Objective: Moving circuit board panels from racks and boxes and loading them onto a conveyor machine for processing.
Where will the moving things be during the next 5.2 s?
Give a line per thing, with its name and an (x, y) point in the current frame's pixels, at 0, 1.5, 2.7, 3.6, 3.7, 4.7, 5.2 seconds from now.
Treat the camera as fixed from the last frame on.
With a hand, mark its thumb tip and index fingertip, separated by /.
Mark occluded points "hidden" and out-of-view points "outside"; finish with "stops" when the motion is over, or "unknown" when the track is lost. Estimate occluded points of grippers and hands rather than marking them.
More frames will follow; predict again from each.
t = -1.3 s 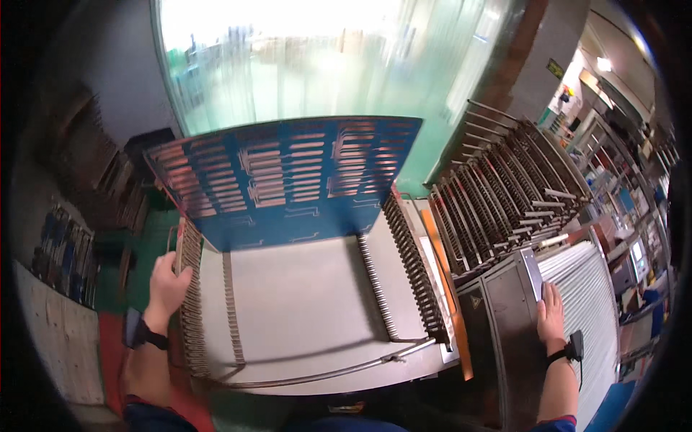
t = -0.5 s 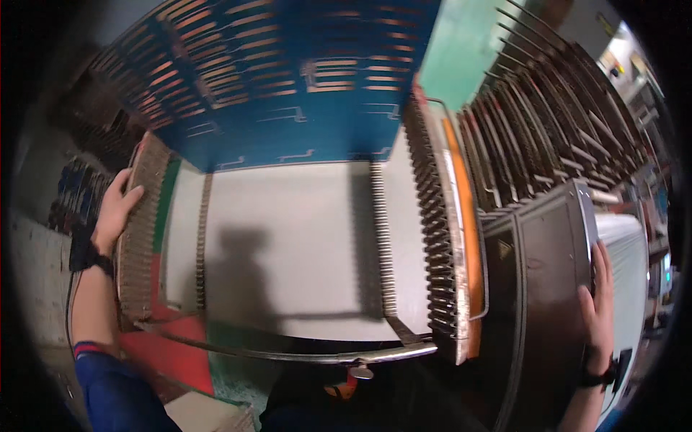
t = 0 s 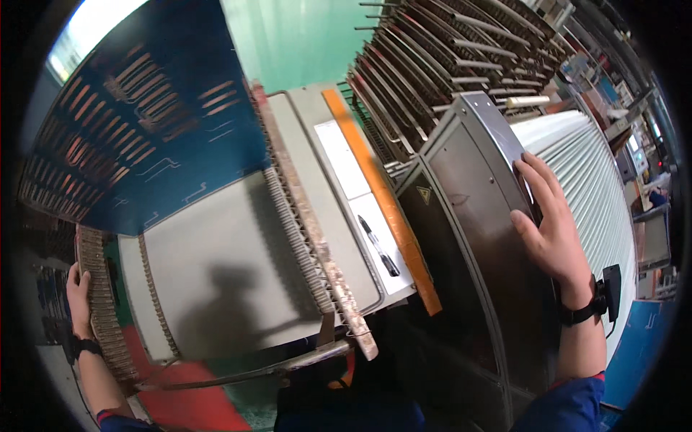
left hand: (85, 272)/(85, 263) (82, 273)/(77, 260) (70, 276)/(72, 274) (76, 274)/(80, 273) (77, 273)/(81, 273) unknown
right hand: (522, 217)/(524, 165) (420, 291)/(417, 273) (406, 325)/(399, 313) (386, 344)/(378, 332) (386, 345)/(378, 333) (461, 272)/(439, 267) (55, 358)/(75, 334)

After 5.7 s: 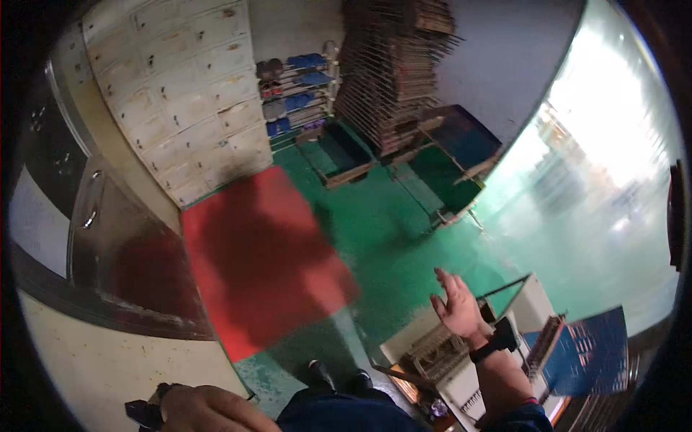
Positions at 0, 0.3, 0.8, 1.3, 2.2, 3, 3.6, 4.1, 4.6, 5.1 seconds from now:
large blue circuit panel with round copper pads: (348, 145) (348, 145) (348, 145) (348, 145) (341, 147) (320, 72) (317, 19) (314, 14) stops
left hand: outside (270, 275)/(274, 235) (241, 258)/(227, 247) (247, 179)/(235, 175) (285, 184)/(271, 192) (297, 97)/(295, 101) (295, 36)/(295, 37) (289, 25)/(293, 27) (293, 23)/(292, 25) (294, 21)/(293, 22)
right hand: (439, 295)/(440, 272) (449, 306)/(455, 288) (413, 189)/(421, 174) (367, 162)/(376, 150) (347, 167)/(348, 167) (348, 79)/(351, 80) (357, 46)/(354, 47) (357, 52)/(361, 54) stops

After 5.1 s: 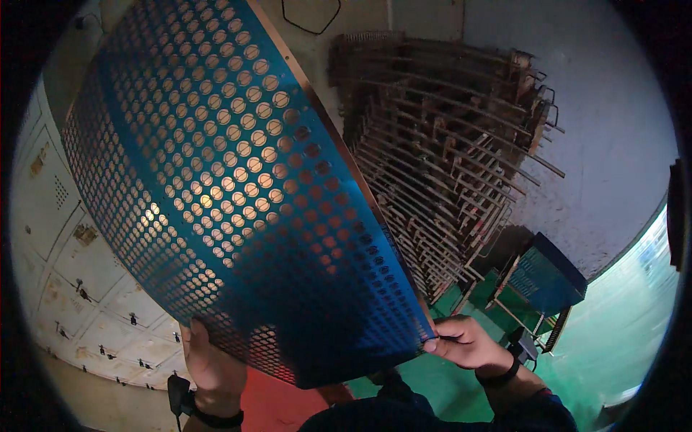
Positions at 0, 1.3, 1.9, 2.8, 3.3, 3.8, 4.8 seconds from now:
large blue circuit panel with round copper pads: (238, 197) (238, 195) (237, 193) (240, 202) (244, 202) (250, 209) (363, 301)
left hand: (192, 319)/(197, 282) (196, 320)/(201, 278) (195, 318)/(201, 278) (194, 319)/(199, 280) (200, 319)/(204, 279) (209, 318)/(215, 281) outside
right hand: (425, 349)/(420, 344) (424, 343)/(421, 338) (423, 341)/(419, 335) (422, 341)/(415, 334) (425, 339)/(421, 335) (426, 336)/(424, 333) (390, 317)/(395, 316)

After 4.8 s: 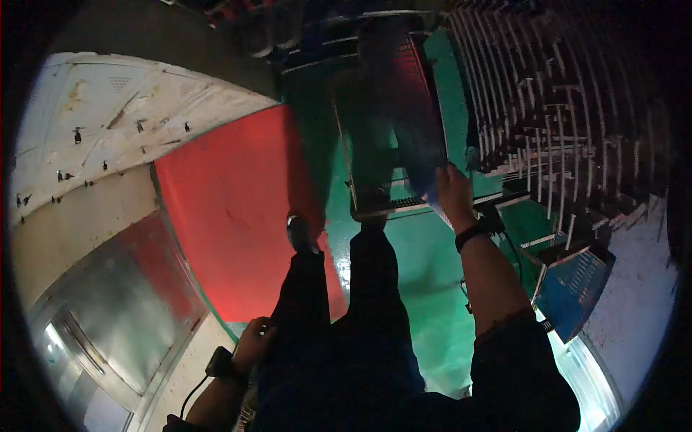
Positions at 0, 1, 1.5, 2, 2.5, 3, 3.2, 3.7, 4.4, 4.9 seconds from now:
large blue circuit panel with round copper pads: (413, 119) (422, 145) (427, 135) (423, 132) (412, 136) (421, 129) (427, 138) (427, 138) hidden hidden
left hand: (273, 330)/(269, 322) (293, 330)/(289, 324) (300, 324)/(295, 322) (296, 325)/(291, 321) (300, 320)/(296, 317) (288, 318)/(284, 311) (273, 297)/(271, 288) (263, 265)/(266, 252) outside outside
right hand: (437, 171)/(441, 171) (437, 175)/(441, 177) (447, 163)/(449, 162) (443, 161)/(445, 161) (423, 165)/(426, 162) (409, 187)/(412, 185) (416, 262)/(416, 259) (329, 400)/(328, 395) outside outside/(255, 431)

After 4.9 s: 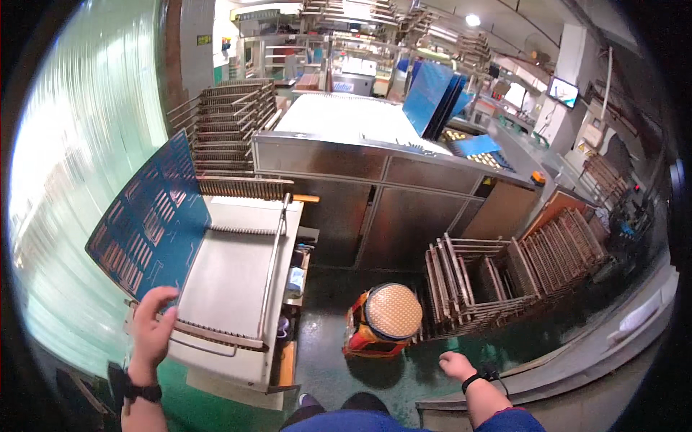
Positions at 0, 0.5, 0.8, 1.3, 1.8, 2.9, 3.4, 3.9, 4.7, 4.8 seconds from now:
left hand: (177, 315)/(175, 299) (251, 260)/(248, 248) (284, 254)/(274, 245) (295, 256)/(287, 259) (299, 257)/(288, 256) (288, 245)/(274, 245) (334, 142)/(329, 132) (350, 138)/(349, 134) stops
right hand: (440, 362)/(439, 358) (367, 174)/(366, 165) (335, 135)/(336, 130) (333, 134)/(332, 131) (335, 137)/(330, 133) (332, 140)/(326, 134) (415, 107)/(427, 96) (434, 110)/(449, 100) (478, 154)/(477, 154) (477, 153)/(476, 153)

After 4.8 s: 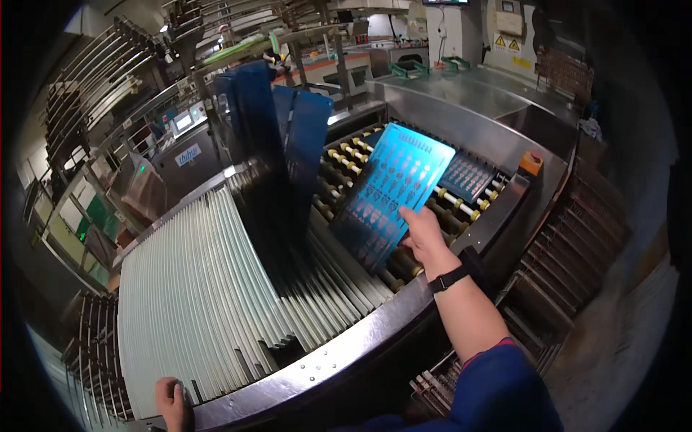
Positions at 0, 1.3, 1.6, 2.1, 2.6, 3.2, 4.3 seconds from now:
bunch of small blue circuit panels: (391, 194) (309, 131) (307, 121) (303, 126) (288, 123) (306, 109) (153, 376)
left hand: (178, 387)/(175, 381) (178, 392)/(175, 387) (179, 392)/(175, 387) (180, 396)/(176, 390) (179, 396)/(175, 388) (178, 396)/(175, 390) (190, 404)/(159, 360)
right hand: (400, 209)/(397, 206) (305, 148)/(312, 162) (304, 132)/(308, 145) (300, 138)/(304, 148) (287, 131)/(296, 126) (319, 90)/(321, 94) (335, 388)/(345, 359)

